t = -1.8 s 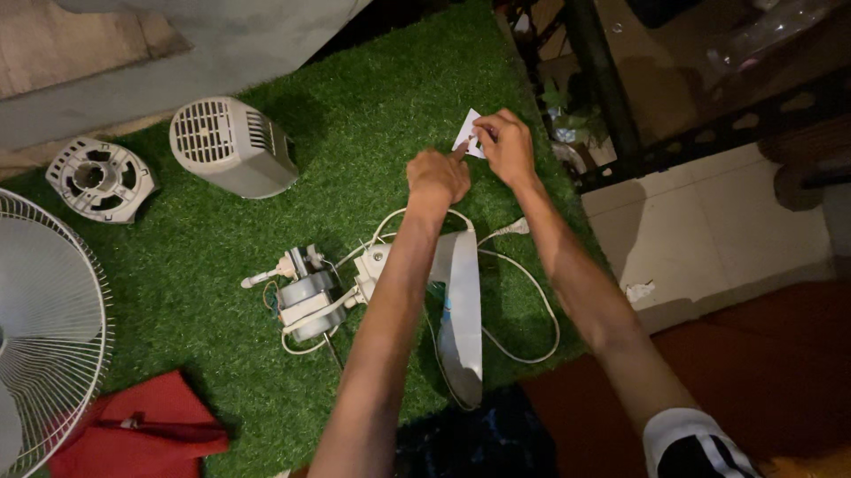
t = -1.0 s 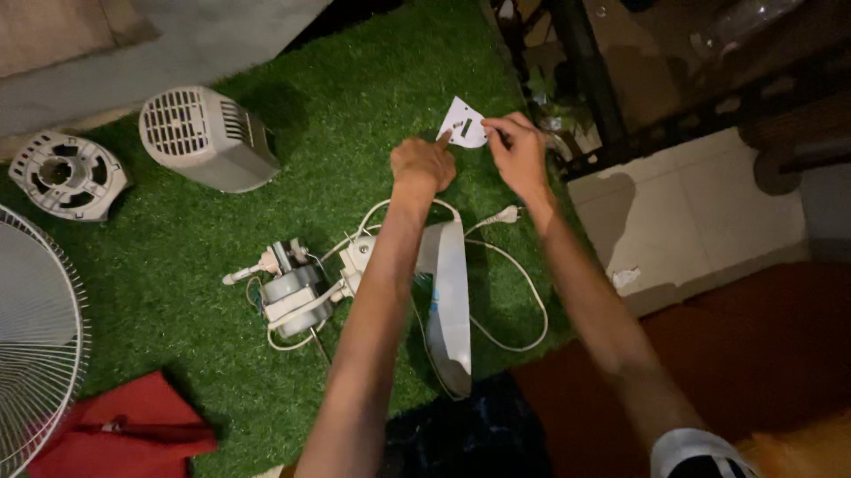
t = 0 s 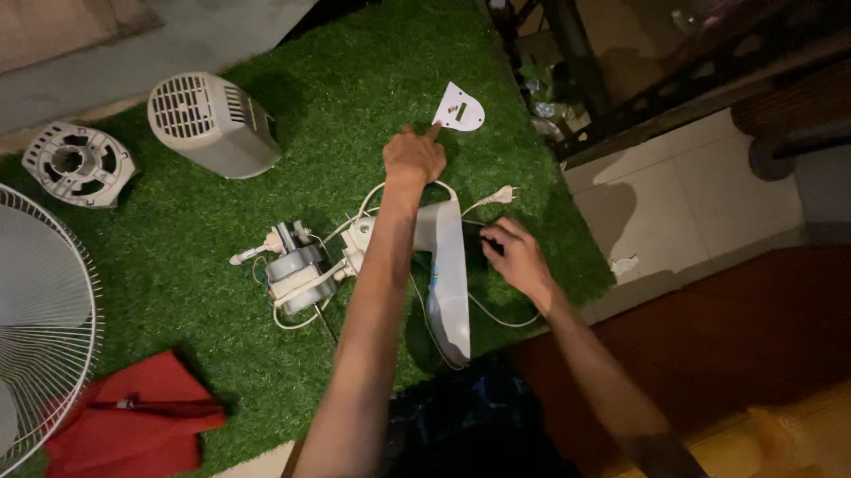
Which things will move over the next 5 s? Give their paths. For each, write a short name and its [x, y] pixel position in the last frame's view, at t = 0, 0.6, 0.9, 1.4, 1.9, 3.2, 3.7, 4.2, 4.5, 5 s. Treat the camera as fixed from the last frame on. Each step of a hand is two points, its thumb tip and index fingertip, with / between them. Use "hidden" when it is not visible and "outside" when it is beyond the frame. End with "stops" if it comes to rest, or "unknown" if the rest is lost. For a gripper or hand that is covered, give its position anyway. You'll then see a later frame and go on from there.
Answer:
white fan base with motor and cord: [445, 252] [445, 252] [445, 252] [445, 252] [445, 252] [460, 239] [441, 256] [415, 254] [394, 281] [364, 285]
left hand: [436, 144]/[436, 121] [435, 146]/[437, 122] [435, 146]/[436, 124] [438, 145]/[437, 120] [438, 144]/[437, 119] [431, 227]/[411, 185] [475, 310]/[432, 250] [432, 310]/[388, 255] [383, 328]/[339, 267] [347, 344]/[307, 275]
right hand: [485, 245]/[484, 232] [465, 114]/[463, 105] [455, 99]/[454, 91] [459, 100]/[454, 91] [464, 99]/[456, 93] [489, 229]/[479, 211] [464, 249]/[455, 226] [433, 266]/[432, 225] [439, 225]/[428, 192] [420, 253]/[414, 227]

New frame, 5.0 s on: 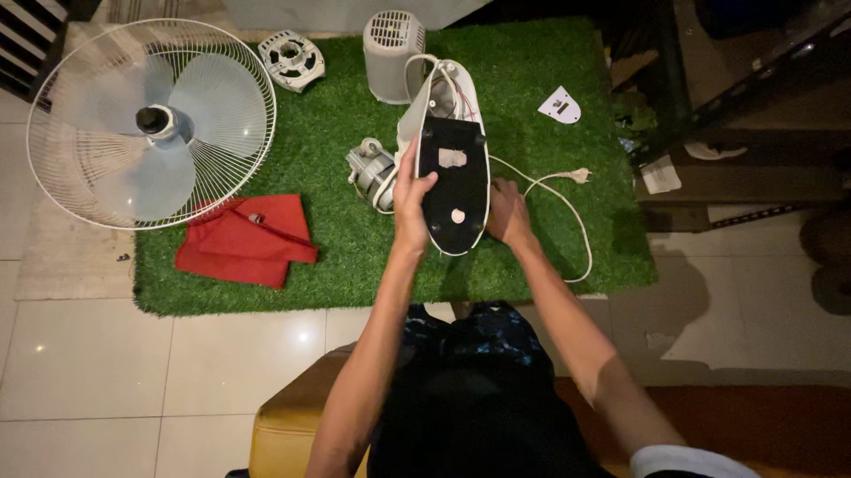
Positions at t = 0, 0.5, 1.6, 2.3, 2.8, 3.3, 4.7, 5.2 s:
green-handled screwdriver: hidden [499, 203] [575, 135] [507, 127] [494, 123] [486, 120] [473, 110] [479, 115]
left hand: [431, 180]/[421, 135] [422, 186]/[414, 139] [425, 190]/[416, 135] [430, 200]/[416, 132] [430, 197]/[415, 131] [431, 200]/[419, 133] [422, 169]/[417, 128] [425, 151]/[426, 132]
right hand: [481, 208]/[483, 187] [499, 210]/[501, 180] [624, 120]/[623, 115] [538, 115]/[554, 98] [512, 105]/[537, 89] [499, 111]/[511, 93] [492, 120]/[499, 81] [492, 115]/[508, 76]

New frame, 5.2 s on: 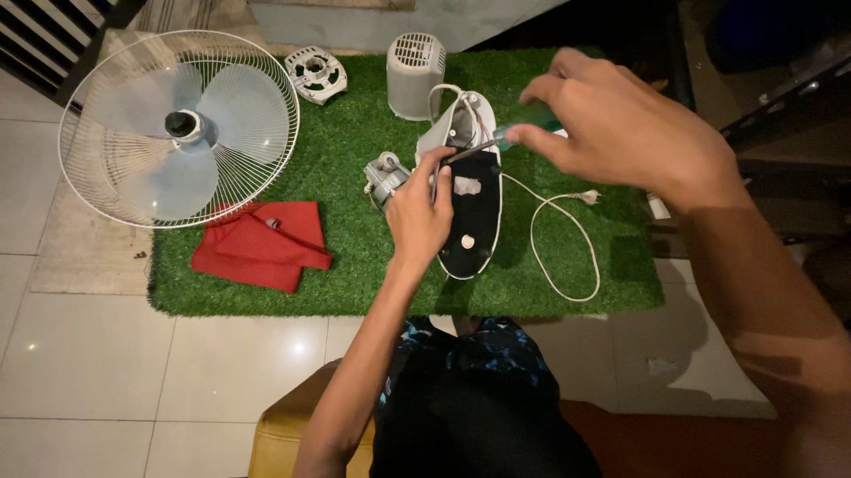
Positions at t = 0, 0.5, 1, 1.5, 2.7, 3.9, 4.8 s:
green-handled screwdriver: [503, 137] [508, 135] [507, 141] [504, 145] [495, 151] [500, 159] [499, 157]
right hand: [515, 137]/[530, 102] [528, 146]/[534, 115] [522, 141]/[546, 131] [518, 148]/[539, 132] [522, 158]/[504, 132] [523, 168]/[510, 139] [523, 162]/[542, 149]

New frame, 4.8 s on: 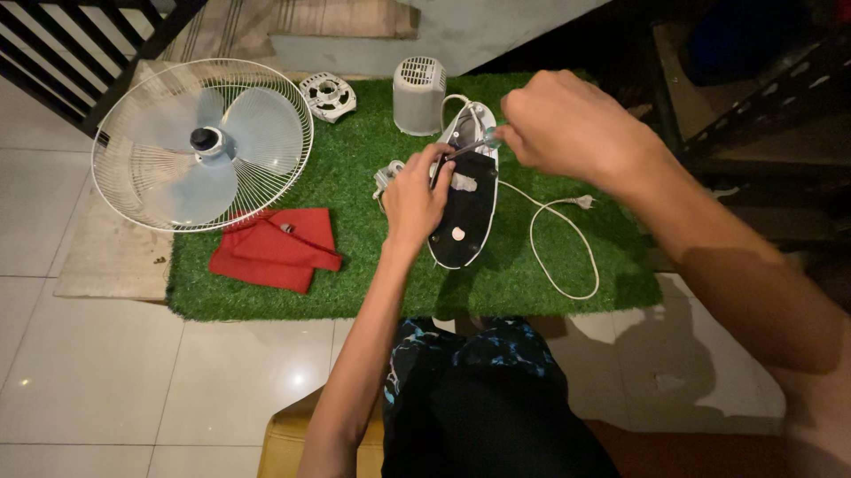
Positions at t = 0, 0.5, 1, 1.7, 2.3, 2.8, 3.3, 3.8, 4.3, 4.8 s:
right hand: [510, 140]/[527, 128] [509, 136]/[524, 126] [507, 136]/[515, 127] [506, 141]/[516, 127] [505, 134]/[514, 124] [504, 142]/[500, 118] [521, 154]/[498, 126] [516, 148]/[504, 124] [514, 146]/[509, 121] [516, 141]/[517, 120]

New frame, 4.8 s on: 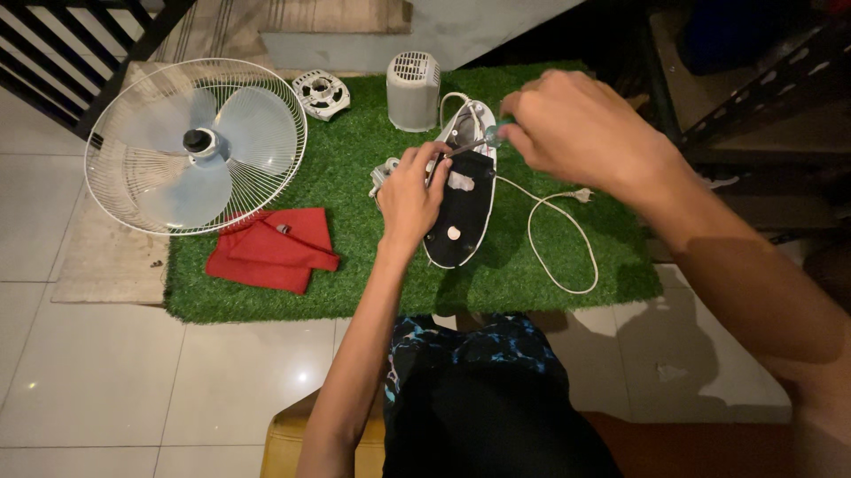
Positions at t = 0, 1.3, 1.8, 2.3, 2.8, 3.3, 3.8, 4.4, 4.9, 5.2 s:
green-handled screwdriver: [493, 135] [494, 134] [497, 134] [500, 134] [503, 134] [509, 132] [560, 116] [537, 201] [508, 236] [513, 238]
left hand: [448, 160]/[445, 150] [446, 160]/[445, 150] [446, 162]/[445, 151] [447, 162]/[446, 152] [450, 164]/[447, 150] [449, 164]/[448, 153] [445, 161]/[443, 152] [435, 158]/[422, 153] [436, 161]/[426, 152] [442, 165]/[431, 155]
right hand: [511, 137]/[512, 115] [514, 143]/[501, 116] [514, 137]/[521, 122] [522, 147]/[508, 116] [529, 143]/[509, 118] [537, 142]/[512, 115] [585, 134]/[573, 103] [547, 217]/[547, 200] [512, 248]/[518, 229] [515, 193]/[511, 183]

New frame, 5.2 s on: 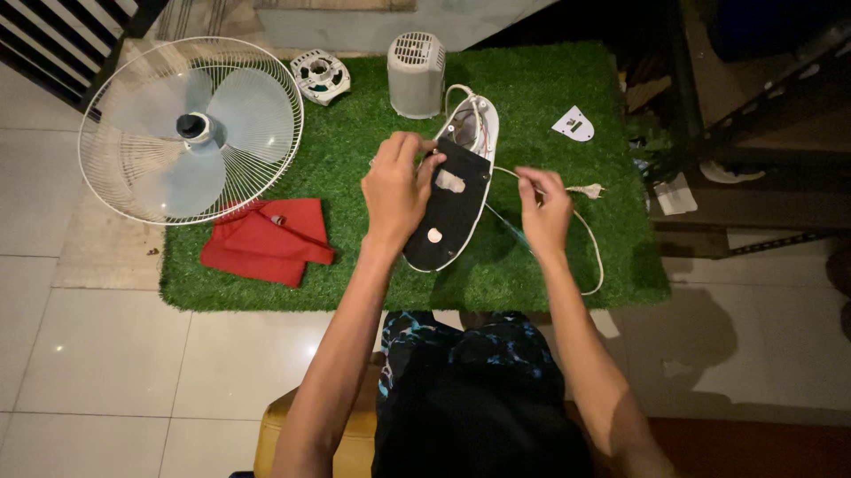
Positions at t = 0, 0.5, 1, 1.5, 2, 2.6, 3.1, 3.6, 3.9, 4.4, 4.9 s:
small black rubber foot with screw: [437, 151] [442, 151] [443, 149] [447, 148] [440, 148] [428, 148] [432, 141] [444, 133] [526, 141] [584, 229] [585, 228]
left hand: [440, 158]/[429, 147] [444, 157]/[433, 148] [441, 159]/[439, 140] [444, 158]/[444, 131] [434, 156]/[433, 122] [423, 158]/[418, 118] [425, 155]/[416, 116] [446, 176]/[437, 128] [445, 174]/[442, 125] [453, 171]/[450, 124] [446, 171]/[443, 125]
right hand: [520, 184]/[516, 174] [451, 155]/[446, 145] [451, 153]/[447, 147] [453, 153]/[451, 151] [448, 153]/[446, 152] [430, 165]/[429, 140] [433, 156]/[432, 136] [444, 146]/[443, 129] [523, 157]/[525, 142] [579, 231]/[583, 223] [583, 237]/[588, 226]

